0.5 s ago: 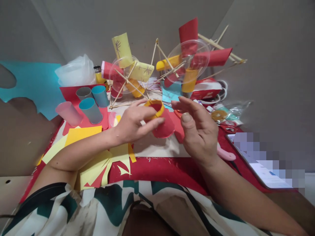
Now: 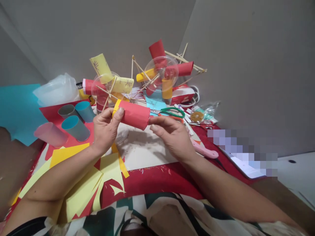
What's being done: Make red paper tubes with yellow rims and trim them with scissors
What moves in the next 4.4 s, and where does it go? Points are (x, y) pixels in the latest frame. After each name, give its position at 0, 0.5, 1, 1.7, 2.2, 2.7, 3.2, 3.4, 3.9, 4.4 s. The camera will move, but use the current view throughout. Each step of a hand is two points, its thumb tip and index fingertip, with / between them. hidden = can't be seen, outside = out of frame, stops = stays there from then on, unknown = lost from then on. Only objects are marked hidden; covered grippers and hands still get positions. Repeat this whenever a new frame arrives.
red paper tube with yellow rim: (132, 114) (133, 116) (138, 118) (135, 119) (134, 118) (136, 118) (137, 118) (140, 120) (138, 119) (137, 119)
left hand: (124, 108)/(124, 117) (126, 108)/(126, 115) (133, 114)/(134, 114) (136, 122)/(137, 116) (139, 123)/(138, 117) (140, 127)/(139, 121) (144, 128)/(141, 126) (144, 130)/(142, 132) (143, 129)/(141, 130) (140, 125)/(139, 119)
right hand: (148, 126)/(148, 123) (149, 128)/(155, 120) (150, 129)/(153, 126) (151, 126)/(153, 126) (154, 125)/(154, 127) (155, 126)/(154, 129) (154, 125)/(155, 130) (154, 126)/(155, 131) (154, 124)/(155, 129) (156, 123)/(158, 129)

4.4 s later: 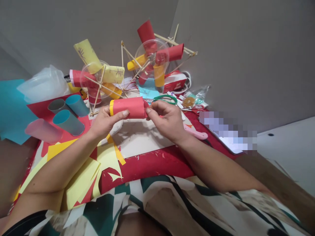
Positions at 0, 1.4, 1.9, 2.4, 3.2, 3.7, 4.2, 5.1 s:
red paper tube with yellow rim: (128, 108) (130, 114) (131, 111) (133, 112) stops
left hand: (130, 113)/(130, 108) (129, 107)/(131, 107) (128, 108)/(131, 106) (130, 111)/(132, 111) (128, 109)/(130, 110) (129, 113)/(129, 114) (133, 111)/(133, 115) (129, 109)/(133, 107)
right hand: (147, 110)/(149, 116) (146, 111)/(148, 119) (150, 107)/(151, 115) (150, 107)/(146, 110) (151, 105)/(147, 111) (149, 107)/(145, 108) (150, 108)/(146, 112) (158, 99)/(158, 105)

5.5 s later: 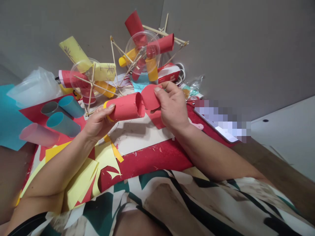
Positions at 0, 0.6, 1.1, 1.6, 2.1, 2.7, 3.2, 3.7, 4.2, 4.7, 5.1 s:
red paper tube with yellow rim: (125, 108) (122, 106) (126, 107) (124, 109) (115, 105) (131, 105) (132, 108) (137, 128) (137, 128) (136, 129) (131, 121)
red paper circle: (151, 97) (155, 93) (156, 92) (166, 85) (138, 160) stops
left hand: (116, 104)/(122, 102) (113, 103)/(121, 103) (117, 110)/(121, 110) (117, 121)/(121, 117) (112, 99)/(117, 102) (108, 100)/(105, 92) (130, 120)/(128, 101) (125, 130)/(130, 106) (147, 150)/(141, 107) (146, 143)/(126, 104) (141, 135)/(123, 101)
right hand: (154, 84)/(156, 91) (159, 83)/(161, 89) (161, 83)/(163, 88) (171, 77)/(169, 81) (143, 100)/(140, 80) (137, 97)/(136, 99) (141, 97)/(138, 89) (133, 111)/(130, 98) (145, 95)/(134, 99) (146, 96)/(132, 98) (142, 99)/(132, 99)

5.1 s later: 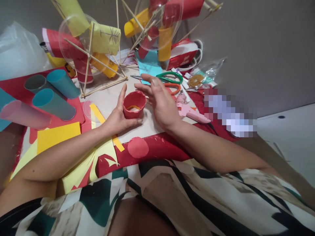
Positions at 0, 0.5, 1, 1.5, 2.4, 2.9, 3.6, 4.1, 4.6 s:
red paper tube with yellow rim: (134, 106) (127, 98) (117, 89) (123, 93) (112, 93) (103, 87) (90, 78) (91, 79) (101, 83)
red paper circle: (138, 147) (138, 147) (138, 147) (138, 147) (138, 147) (138, 149) (136, 150) (137, 152) (134, 126)
left hand: (143, 122)/(126, 81) (133, 98)/(133, 99) (129, 93)/(127, 95) (121, 85)/(118, 88) (128, 102)/(95, 112) unknown
right hand: (153, 77)/(138, 78) (156, 77)/(150, 73) (127, 102)/(130, 105) (135, 94)/(138, 97) (147, 86)/(146, 90) (137, 141)/(139, 141) (134, 143)/(140, 149) (134, 149)/(132, 147) (136, 119)/(133, 116)

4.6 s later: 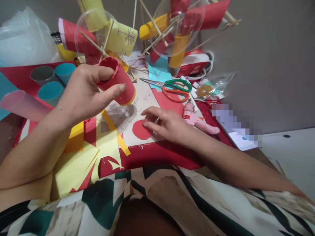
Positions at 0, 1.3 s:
red paper tube with yellow rim: (118, 81) (145, 124)
left hand: (130, 90)/(106, 98) (154, 126)/(141, 134)
right hand: (145, 123)/(141, 119) (159, 128)/(152, 100)

